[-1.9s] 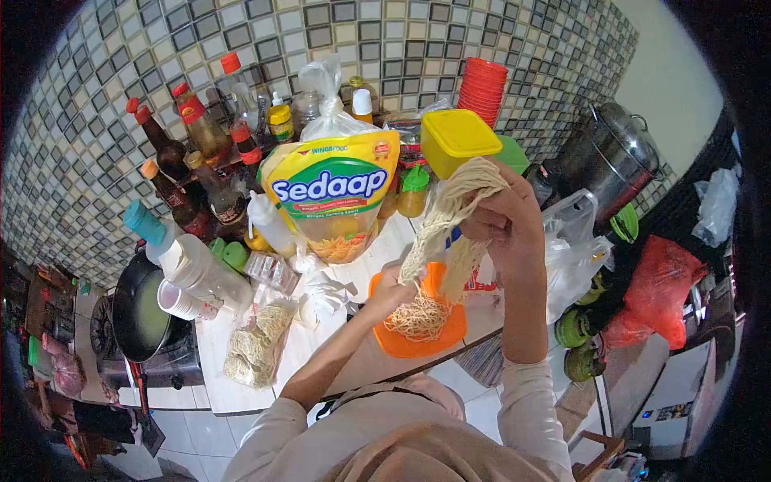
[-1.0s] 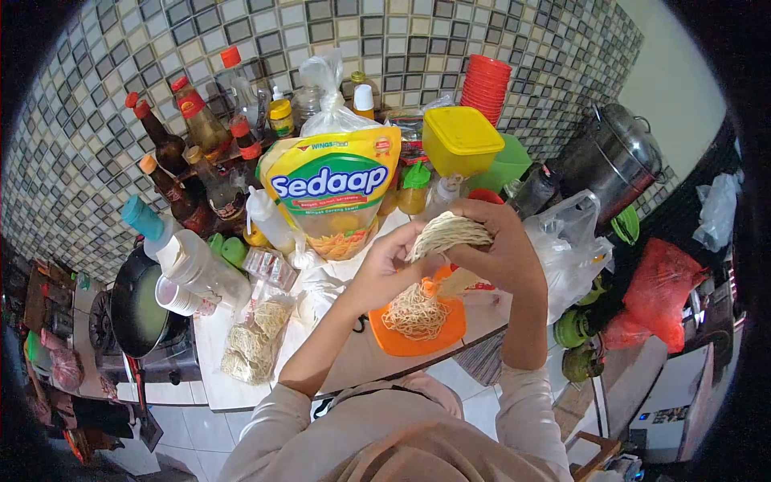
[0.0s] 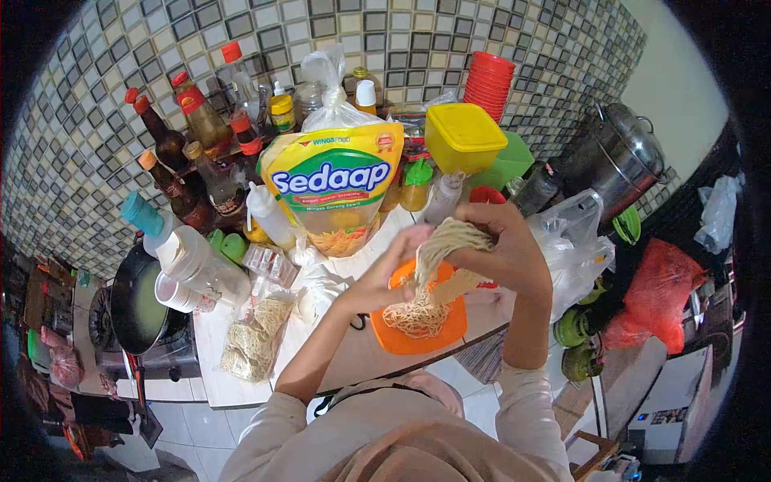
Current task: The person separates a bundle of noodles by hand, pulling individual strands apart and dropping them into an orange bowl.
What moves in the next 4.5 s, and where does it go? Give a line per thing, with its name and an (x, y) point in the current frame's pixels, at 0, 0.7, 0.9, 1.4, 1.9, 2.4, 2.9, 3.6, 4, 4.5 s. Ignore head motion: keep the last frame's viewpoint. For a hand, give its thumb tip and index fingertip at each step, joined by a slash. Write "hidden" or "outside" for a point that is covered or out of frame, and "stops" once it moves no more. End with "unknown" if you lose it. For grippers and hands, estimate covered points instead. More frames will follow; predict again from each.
bundle of pale yellow noodles: (443, 245) (441, 257) (442, 259) (436, 267) (425, 261) (410, 249) (410, 210) (415, 166) (358, 133) (342, 135)
left hand: (425, 286)/(430, 235) (446, 271)/(439, 255) (450, 272)/(443, 258) (444, 284)/(439, 263) (440, 270)/(439, 254) (376, 211)/(411, 207) (351, 141)/(409, 145) (306, 71)/(399, 78) (253, 34)/(330, 51) (235, 55)/(314, 43)
right hand: (451, 253)/(449, 226) (470, 244)/(459, 231) (477, 240)/(468, 228) (480, 254)/(478, 223) (487, 251)/(491, 237) (483, 255)/(478, 240) (468, 265)/(459, 247) (413, 307)/(416, 303) (420, 300)/(423, 292) (442, 286)/(439, 278)

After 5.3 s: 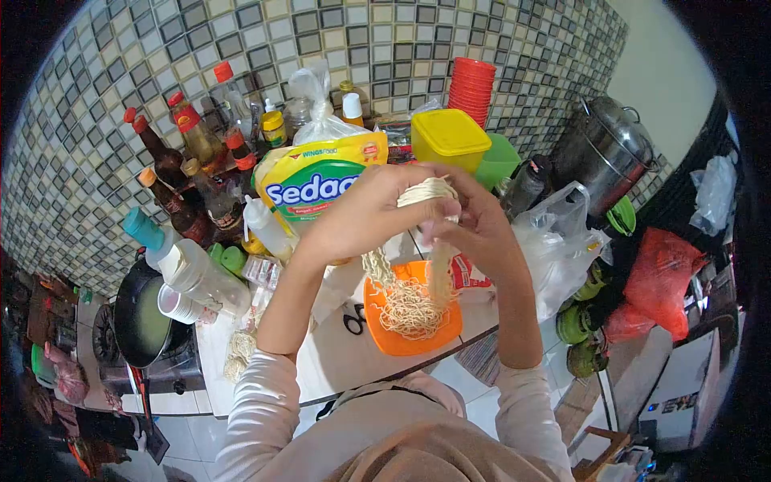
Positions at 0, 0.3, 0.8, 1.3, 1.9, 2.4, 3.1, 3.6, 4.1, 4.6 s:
bundle of pale yellow noodles: (428, 202) (427, 197) (425, 222) (471, 228) (445, 215) (462, 205) (481, 209) (448, 215) (430, 238) (432, 232)
left hand: (448, 213)/(447, 208) (436, 207)/(430, 200) (404, 199)/(412, 196) (412, 276)/(415, 277) (439, 237)/(448, 221) (418, 266)/(416, 271) (422, 297)/(423, 287) (405, 190)/(466, 210) (388, 235)/(449, 251) (424, 297)/(435, 279)
right hand: (431, 218)/(432, 161) (439, 216)/(431, 187) (449, 213)/(446, 187) (500, 196)/(485, 175) (450, 209)/(444, 191) (471, 200)/(468, 176) (517, 163)/(514, 140) (468, 170)/(468, 133) (448, 158)/(443, 133) (448, 161)/(442, 140)

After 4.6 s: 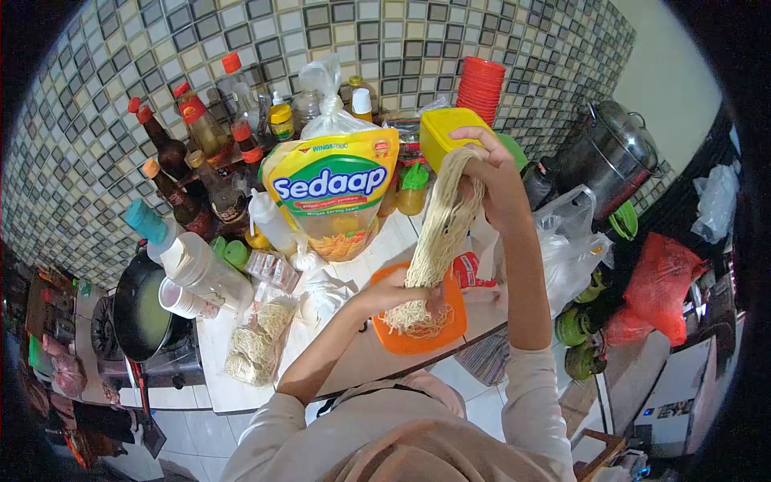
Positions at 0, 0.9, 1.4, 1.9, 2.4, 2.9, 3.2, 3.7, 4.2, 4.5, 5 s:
bundle of pale yellow noodles: (443, 231) (434, 244) (456, 232) (449, 227) (447, 230) (440, 225) (430, 217) (436, 223) (446, 235) (442, 233) (443, 223)
left hand: (433, 296)/(443, 278) (410, 174)/(460, 227) (439, 172)/(481, 204) (456, 178)/(477, 175) (452, 180)/(469, 175) (437, 188)/(462, 191) (434, 183)/(457, 181) (438, 187)/(460, 190) (440, 190)/(465, 198) (424, 174)/(465, 185) (439, 175)/(470, 185)
right hand: (462, 161)/(456, 139) (460, 224)/(435, 144) (472, 205)/(447, 153) (501, 186)/(499, 168) (467, 206)/(468, 197) (463, 209)/(467, 196) (457, 200)/(455, 192) (462, 206)/(462, 197) (459, 208)/(456, 199) (473, 204)/(463, 195) (486, 204)/(474, 192)

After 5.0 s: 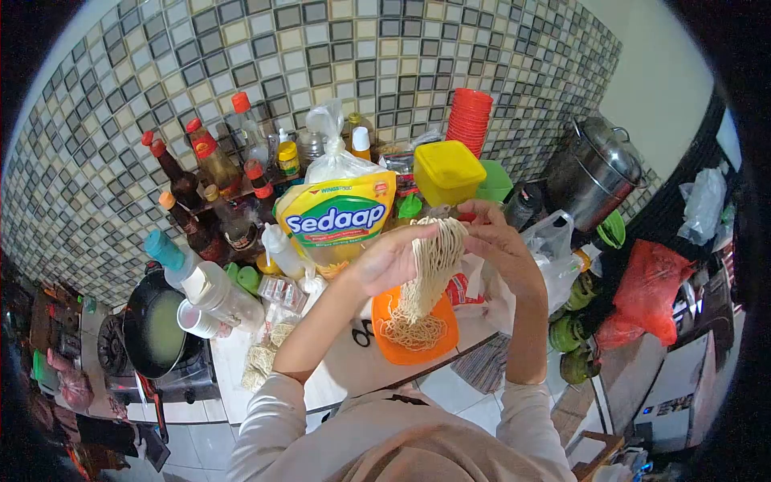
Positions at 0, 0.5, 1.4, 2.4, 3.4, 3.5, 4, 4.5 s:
bundle of pale yellow noodles: (434, 261) (438, 259) (429, 274) (419, 271) (425, 294) (427, 293) (418, 290) (418, 290)
long noodle strand: hidden hidden (482, 208) (534, 232) (439, 247) (440, 252) (442, 272) (450, 273)
left hand: (430, 224)/(455, 229) (427, 204)/(473, 231) (431, 229)/(463, 245) (412, 231)/(447, 236) (423, 262)/(453, 267) (424, 259)/(455, 265) (418, 254)/(447, 264) (419, 256)/(445, 263)
right hand: (467, 246)/(458, 235) (491, 224)/(490, 222) (519, 180)/(508, 175) (668, 254)/(641, 244) (458, 230)/(453, 229) (440, 247)/(436, 243) (456, 274)/(447, 258) (441, 279)/(444, 261)

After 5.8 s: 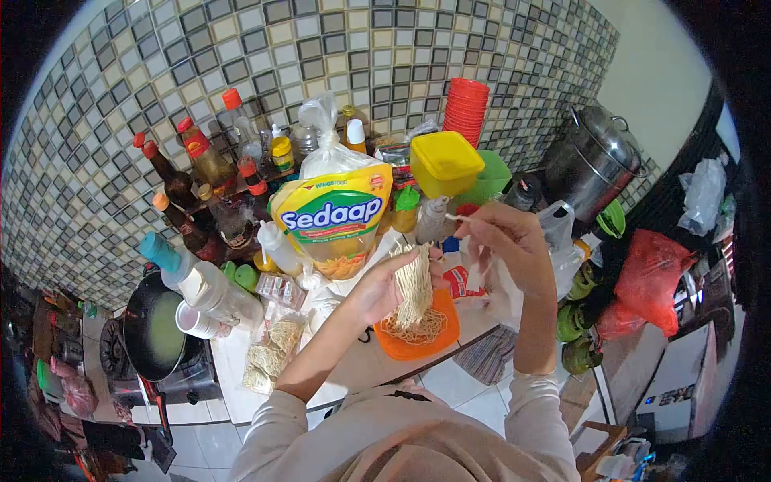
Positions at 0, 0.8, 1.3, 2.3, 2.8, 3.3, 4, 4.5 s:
bundle of pale yellow noodles: (412, 284) (415, 292) (414, 260) (417, 281) (407, 279) (412, 285) (415, 284) (410, 290)
long noodle strand: (453, 219) (419, 234) (427, 248) (444, 279) (437, 270) (446, 259) (448, 254) (464, 237)
left hand: (415, 249)/(441, 256) (412, 251)/(435, 258) (430, 236)/(446, 253) (434, 272)/(420, 290) (428, 258)/(425, 280) (436, 260)/(441, 278) (438, 270)/(444, 274) (433, 283)/(438, 291)
right hand: (478, 220)/(465, 234) (426, 237)/(423, 238) (429, 280)/(417, 247) (454, 276)/(449, 259) (455, 276)/(451, 274) (459, 275)/(462, 252) (460, 245)/(461, 241) (486, 215)/(487, 211)

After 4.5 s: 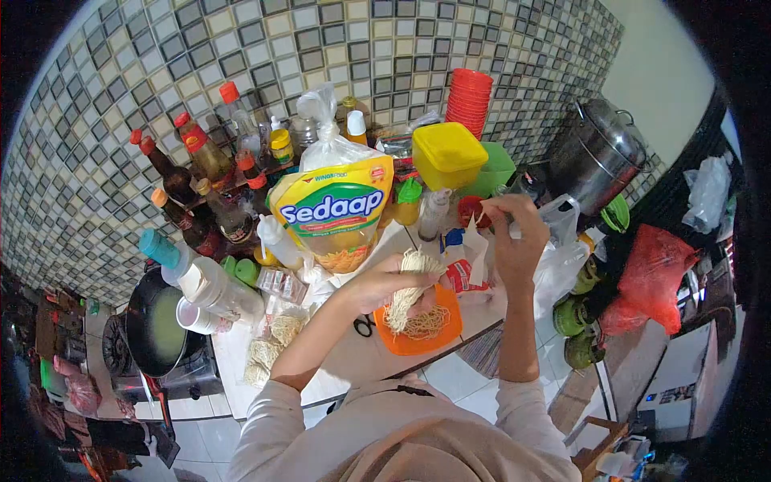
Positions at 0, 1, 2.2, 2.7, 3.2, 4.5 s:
left hand: (435, 279)/(439, 287) (437, 289)/(445, 286) (396, 228)/(442, 250) (391, 220)/(450, 245) (392, 219)/(450, 241) (426, 256)/(438, 283)
right hand: (490, 209)/(491, 205) (426, 251)/(424, 250) (430, 254)/(435, 244) (426, 258)/(434, 250) (423, 271)/(435, 260) (436, 249)/(434, 214)

